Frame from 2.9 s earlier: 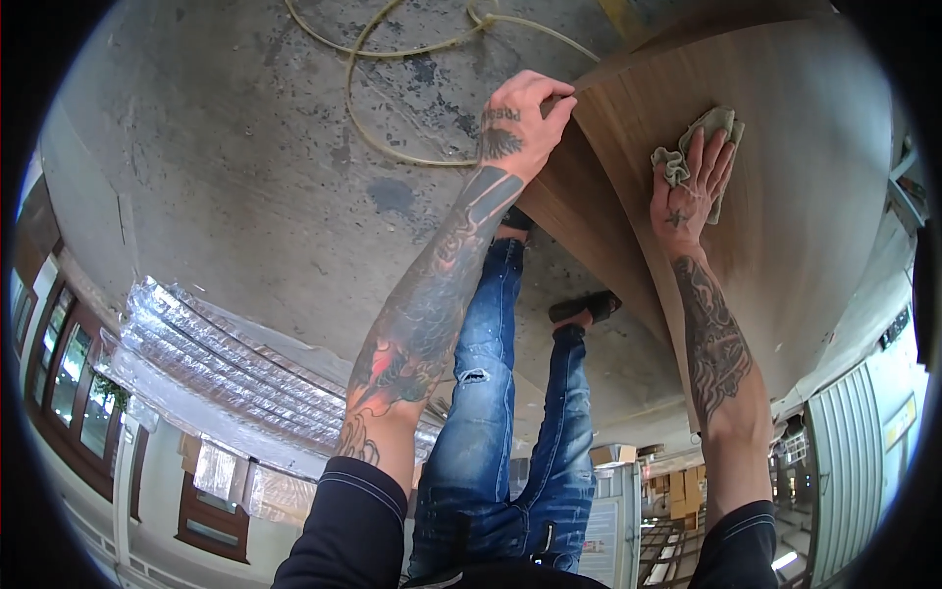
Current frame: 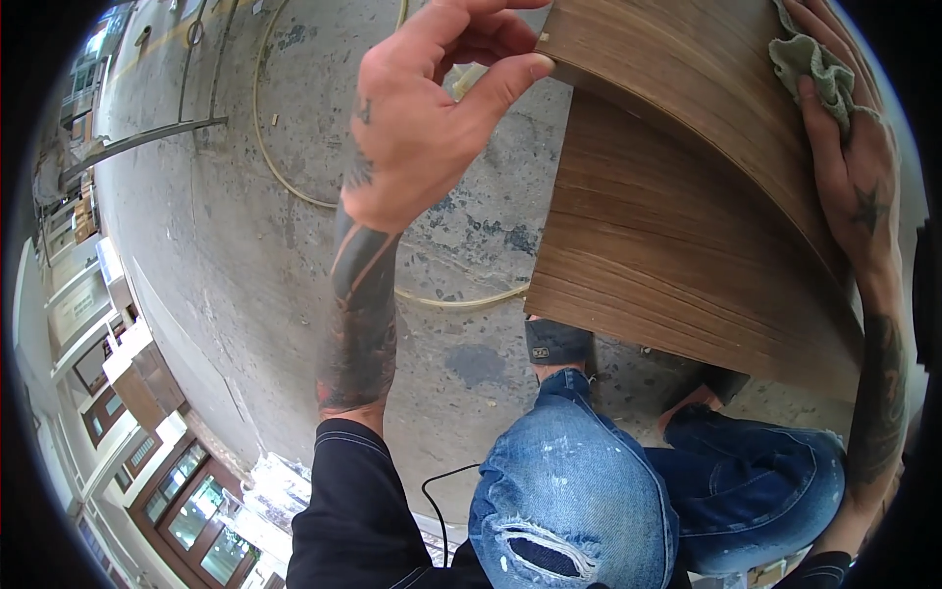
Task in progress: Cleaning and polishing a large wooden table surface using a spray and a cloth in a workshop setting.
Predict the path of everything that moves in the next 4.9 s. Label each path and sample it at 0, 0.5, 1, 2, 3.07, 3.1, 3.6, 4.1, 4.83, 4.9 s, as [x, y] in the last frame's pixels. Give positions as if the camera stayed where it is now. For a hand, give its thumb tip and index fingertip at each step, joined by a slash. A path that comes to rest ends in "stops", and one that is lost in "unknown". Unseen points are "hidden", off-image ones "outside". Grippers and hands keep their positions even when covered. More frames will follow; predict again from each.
beige cleaning cloth: hidden hidden hidden [808, 35] [906, 405] [905, 406] [904, 411] [901, 394] [904, 392] [909, 391]
left hand: [536, 64]/[533, 6] [549, 61]/[557, 40] [533, 83]/[521, 61] [637, 56]/[611, 3] outside outside unknown

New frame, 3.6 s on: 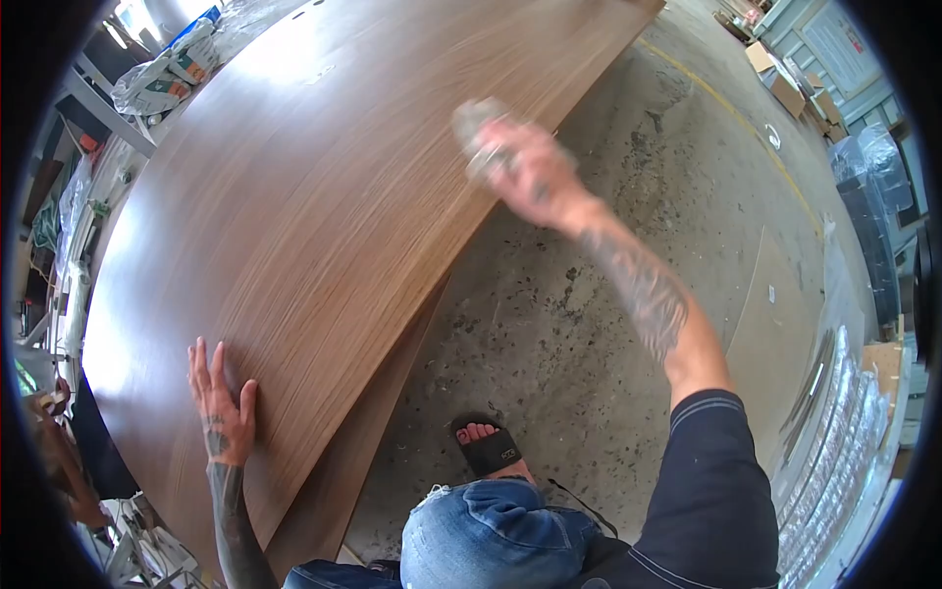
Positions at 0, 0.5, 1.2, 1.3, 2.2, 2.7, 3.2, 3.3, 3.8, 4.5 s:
beige cleaning cloth: [493, 141] [448, 202] [439, 200] [456, 155] [341, 198] [199, 153] [165, 305] [187, 349] [638, 132] [408, 280]
left hand: [242, 385]/[216, 348] [241, 381]/[223, 348] [243, 386]/[226, 355] [240, 389]/[222, 357] [199, 407]/[183, 386] [195, 412]/[176, 402] [192, 421]/[177, 405] [187, 423]/[173, 408] [191, 410]/[180, 399] [172, 430]/[165, 420]
right hand: [492, 170]/[487, 142] [459, 230]/[439, 196] [449, 250]/[425, 209] [458, 189]/[447, 152] [360, 234]/[329, 193] [198, 162]/[197, 133] [176, 326]/[160, 328] [208, 362]/[187, 364] [642, 109]/[646, 106] [451, 276]/[409, 260]

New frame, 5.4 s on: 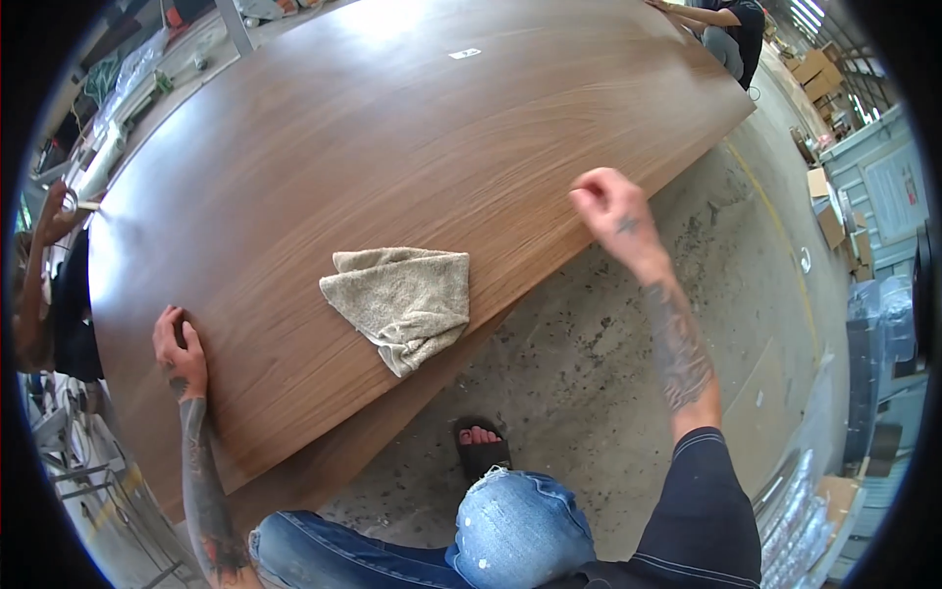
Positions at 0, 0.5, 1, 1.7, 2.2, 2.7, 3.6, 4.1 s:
right hand: [576, 197]/[580, 193] [613, 181]/[627, 188] [612, 180]/[625, 186] [611, 183]/[627, 188] [633, 171]/[646, 176] [636, 172]/[648, 177] [617, 157]/[629, 163] [620, 212]/[617, 186]

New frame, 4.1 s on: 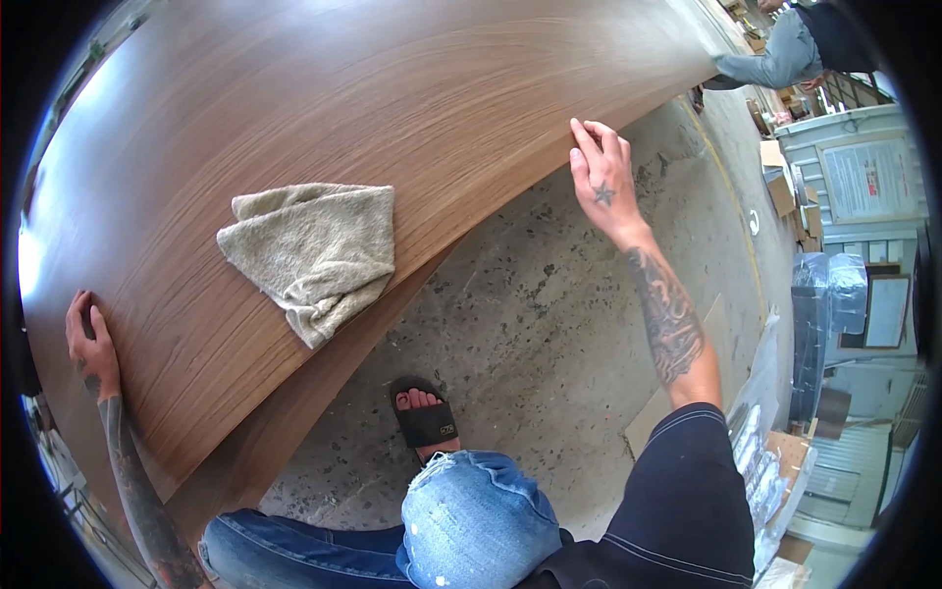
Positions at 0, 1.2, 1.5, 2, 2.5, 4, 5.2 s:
beige cleaning cloth: [315, 255] [315, 255] [315, 255] [315, 255] [315, 255] [322, 133] outside
right hand: [575, 151]/[574, 124] [515, 162]/[545, 127] [529, 160]/[547, 122] [574, 142]/[594, 121] [591, 139]/[586, 110] [332, 143]/[329, 97] [284, 575]/[290, 557]

